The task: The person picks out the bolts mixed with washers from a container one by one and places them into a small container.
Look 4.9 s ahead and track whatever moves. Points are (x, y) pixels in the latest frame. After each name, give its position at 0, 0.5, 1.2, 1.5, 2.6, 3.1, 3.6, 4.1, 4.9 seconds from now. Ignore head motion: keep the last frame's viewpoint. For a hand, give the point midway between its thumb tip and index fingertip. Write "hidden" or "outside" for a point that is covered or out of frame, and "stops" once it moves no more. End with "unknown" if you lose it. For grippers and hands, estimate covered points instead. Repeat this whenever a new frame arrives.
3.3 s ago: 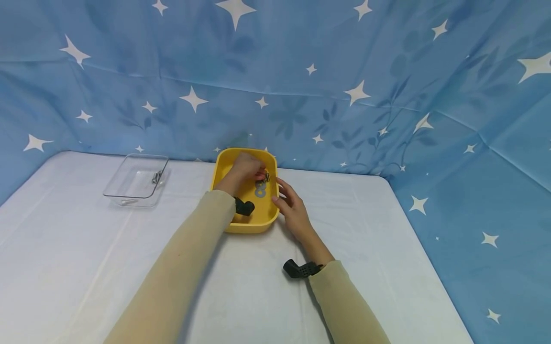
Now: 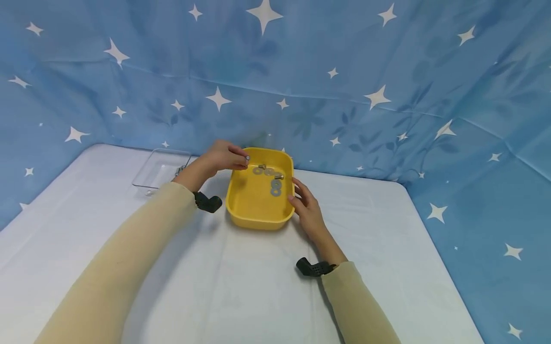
silver metal bolt: (248, 159) (205, 154) (171, 162) (173, 168) (174, 170) (174, 172) stops
left hand: (251, 160) (210, 154) (175, 164) (176, 170) (177, 167) (200, 151) (242, 151) (271, 158) (284, 168)

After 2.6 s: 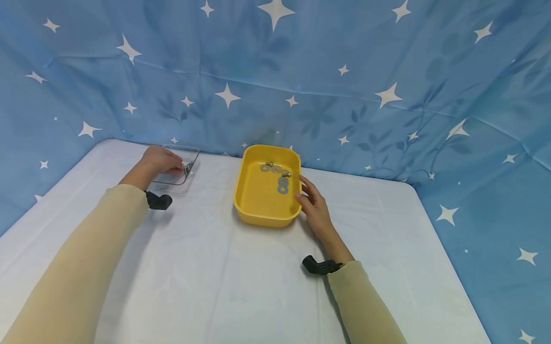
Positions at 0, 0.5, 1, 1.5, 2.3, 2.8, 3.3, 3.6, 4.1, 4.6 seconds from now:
left hand: (186, 163) (209, 147) (250, 148) (278, 156) (292, 167) (291, 171) (294, 173) (297, 173) stops

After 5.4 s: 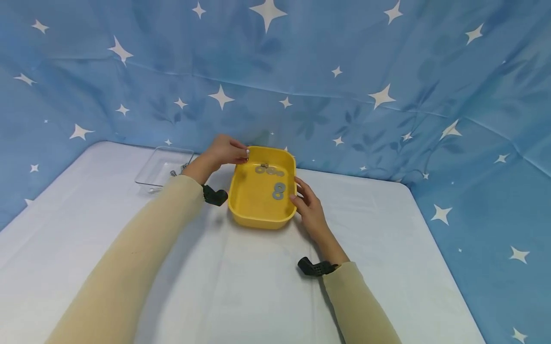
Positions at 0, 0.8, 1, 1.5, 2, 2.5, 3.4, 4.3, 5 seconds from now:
silver metal bolt: (248, 153) (191, 149) (181, 153) (181, 160) (179, 162) (181, 164) (179, 173) stops
left hand: (251, 152) (195, 149) (185, 154) (183, 162) (182, 163) (181, 163) (210, 145) (268, 153) (269, 157)

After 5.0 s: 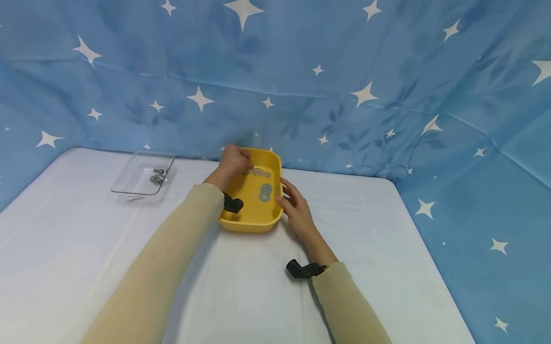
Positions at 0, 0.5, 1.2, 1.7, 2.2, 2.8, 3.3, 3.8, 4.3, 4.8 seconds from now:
silver metal bolt: (251, 167) (256, 168) (258, 167) (265, 170) (271, 175) (272, 176) (273, 175) (273, 176) (262, 167) (254, 167)
left hand: (254, 159) (256, 165) (254, 163) (264, 167) (271, 169) (273, 172) (278, 170) (276, 170) (267, 163) (259, 161)

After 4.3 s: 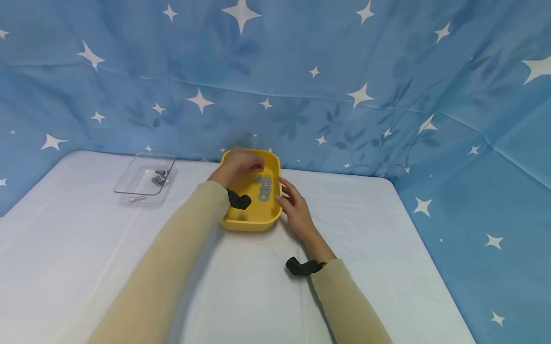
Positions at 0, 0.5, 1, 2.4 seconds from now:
silver metal bolt: (262, 167) (253, 166) (227, 159) hidden
left hand: (266, 163) (259, 161) (232, 156) unknown

